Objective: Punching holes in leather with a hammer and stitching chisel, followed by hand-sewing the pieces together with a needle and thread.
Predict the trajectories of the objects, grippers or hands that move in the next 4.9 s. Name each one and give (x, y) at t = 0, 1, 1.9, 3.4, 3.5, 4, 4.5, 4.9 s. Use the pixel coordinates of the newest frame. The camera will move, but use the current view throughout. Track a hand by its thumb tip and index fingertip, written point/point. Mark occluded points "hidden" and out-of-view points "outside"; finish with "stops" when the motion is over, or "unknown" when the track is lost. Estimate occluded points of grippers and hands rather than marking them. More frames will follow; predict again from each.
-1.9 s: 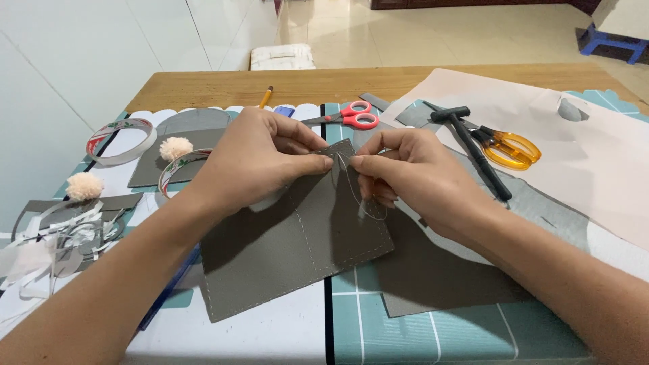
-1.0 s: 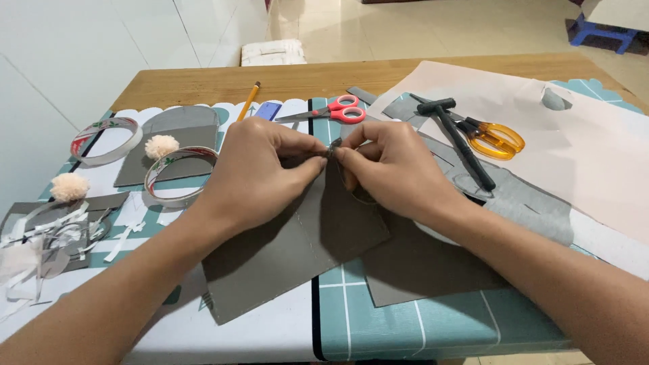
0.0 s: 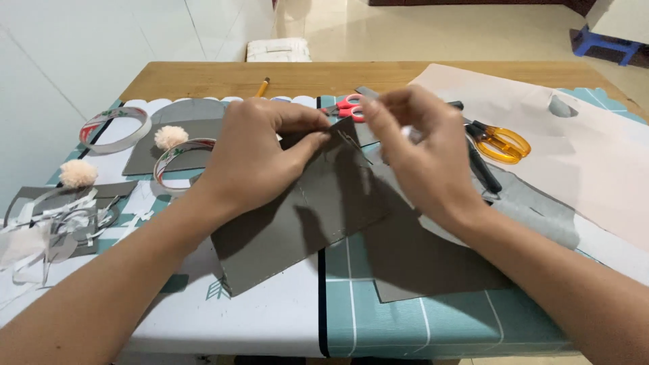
stitched grey leather panel: (296, 208) (299, 226) (290, 222) (289, 220) (289, 220) (288, 221) (288, 223) (295, 229)
sewing needle with white thread: (342, 132) (382, 103) (384, 92) (338, 140) (338, 140) (338, 140) (340, 145) (340, 150)
left hand: (324, 135)/(332, 131) (335, 163)/(336, 161) (329, 154)/(324, 152) (321, 150)/(317, 149) (321, 150)/(317, 149) (320, 149)/(320, 146) (318, 152)/(322, 152) (324, 156)/(338, 155)
right hand: (366, 103)/(371, 119) (392, 104)/(385, 104) (386, 83)/(390, 97) (351, 143)/(349, 154) (351, 144)/(350, 152) (350, 144)/(349, 153) (353, 146)/(351, 161) (354, 154)/(352, 171)

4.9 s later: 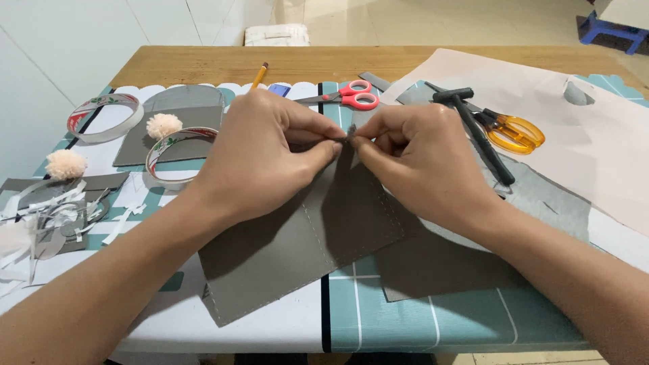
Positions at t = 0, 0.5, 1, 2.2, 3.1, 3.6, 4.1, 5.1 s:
stitched grey leather panel: (299, 223) (284, 212) (307, 211) (295, 202) (308, 202) (299, 198) (286, 216) (289, 226)
sewing needle with white thread: (348, 139) (332, 130) (367, 123) (342, 137) (356, 128) hidden hidden hidden
left hand: (331, 145)/(345, 144) (315, 134)/(317, 131) (349, 132)/(329, 125) (322, 132)/(306, 143) (355, 136)/(336, 133) (339, 134)/(339, 103) (337, 137)/(337, 136) (347, 149)/(343, 145)
right hand: (363, 143)/(360, 161) (374, 136)/(370, 150) (357, 117)/(369, 130) (352, 136)/(362, 150) (356, 128)/(345, 133) (351, 121)/(351, 127) (347, 137)/(345, 142) (352, 146)/(328, 152)

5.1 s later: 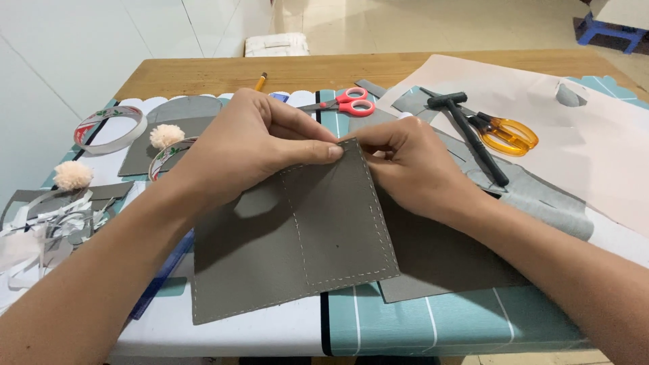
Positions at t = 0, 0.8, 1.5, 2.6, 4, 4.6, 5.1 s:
sewing needle with white thread: hidden (331, 157) (383, 89) (335, 148) (335, 148) (338, 149) (344, 152)
left hand: (344, 155)/(340, 152) (312, 150)/(334, 143) (312, 159)/(327, 147) (318, 142)/(319, 150) (319, 146)/(320, 152) (323, 150)/(327, 148) (321, 149)/(334, 160)
right hand: (349, 153)/(326, 158) (349, 165)/(326, 135) (393, 78)/(394, 88) (341, 148)/(349, 165) (342, 149)/(350, 168) (344, 150)/(352, 151) (356, 151)/(381, 137)

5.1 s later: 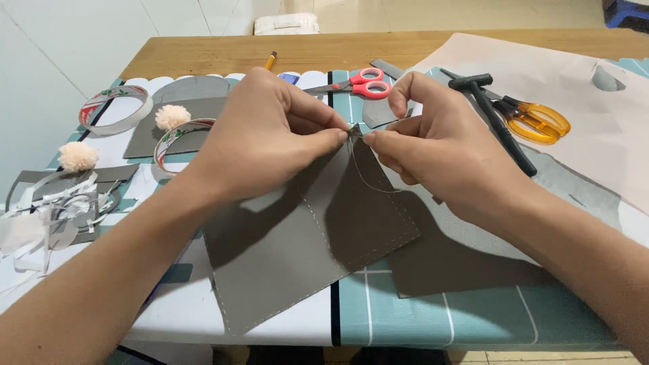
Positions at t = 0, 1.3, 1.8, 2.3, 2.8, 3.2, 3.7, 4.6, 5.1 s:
stitched grey leather panel: (304, 229) (301, 224) (296, 225) (295, 226) (300, 227) (299, 229) (298, 230) (306, 242) (303, 236)
sewing needle with white thread: (360, 137) (359, 125) (362, 125) (360, 128) (361, 123) (354, 129) (353, 132) (358, 146) (355, 142)
left hand: (335, 134)/(348, 145) (331, 127)/(334, 137) (335, 129)/(336, 134) (334, 130)/(336, 134) (331, 129)/(334, 138) (332, 127)/(333, 141) (335, 128)/(337, 139) (338, 142)/(345, 162) (337, 138)/(343, 151)
right hand: (373, 136)/(401, 121) (369, 126)/(380, 132) (371, 127)/(384, 127) (371, 128)/(381, 128) (372, 123)/(385, 125) (366, 130)/(382, 127) (363, 133)/(385, 131) (371, 154)/(413, 146) (368, 147)/(402, 150)

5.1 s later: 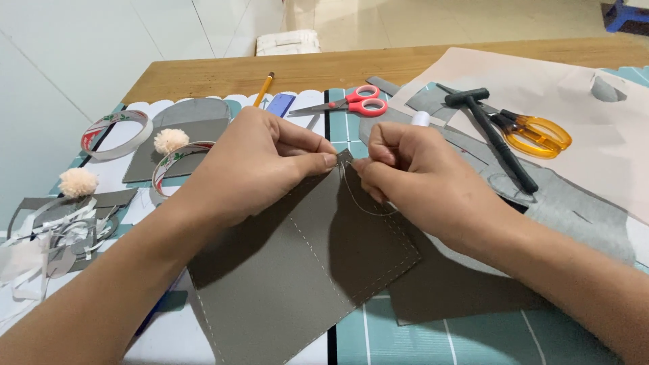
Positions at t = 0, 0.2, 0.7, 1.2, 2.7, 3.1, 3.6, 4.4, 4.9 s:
stitched grey leather panel: (298, 260) (297, 261) (297, 260) (296, 260) (302, 259) (306, 265) (302, 247) (315, 262) (306, 270)
sewing needle with white thread: (349, 162) (349, 161) (350, 161) (349, 161) (354, 161) (355, 163) (347, 149) (360, 152) (427, 89)
left hand: (331, 159)/(338, 172) (331, 159)/(338, 170) (332, 158)/(337, 169) (332, 157)/(337, 171) (341, 172)/(339, 161) (347, 177)/(351, 165) (337, 161)/(332, 153) (351, 170)/(352, 161) (353, 186)/(348, 176)
right hand: (363, 167)/(396, 170) (360, 166)/(397, 169) (361, 166)/(397, 167) (360, 166)/(398, 167) (365, 165)/(405, 165) (363, 166)/(407, 167) (357, 150)/(389, 144) (357, 140)/(362, 167) (432, 71)/(442, 87)

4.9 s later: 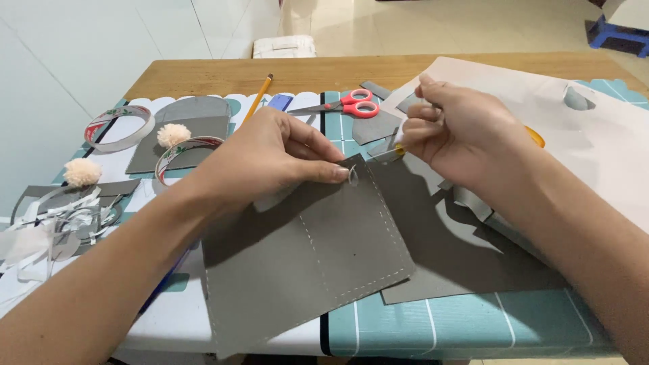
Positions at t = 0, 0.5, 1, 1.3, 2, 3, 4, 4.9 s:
stitched grey leather panel: (302, 255) (289, 257) (278, 254) (281, 247) (280, 244) (280, 244) (273, 238) (271, 235)
sewing needle with white thread: (416, 93) (429, 75) (351, 121) (340, 164) (338, 160) (338, 163) (345, 177) (350, 179)
left hand: (347, 178)/(343, 170) (343, 185)/(341, 177) (323, 164)/(319, 176) (321, 158)/(316, 170) (319, 160)/(313, 171) (317, 160)/(318, 167) (310, 152)/(309, 164) (310, 146)/(304, 156)
right hand: (421, 78)/(429, 92) (436, 82)/(422, 65) (355, 119)/(357, 142) (348, 162)/(371, 185) (345, 161)/(357, 183) (351, 165)/(359, 185) (353, 176)/(369, 198) (357, 182)/(384, 205)

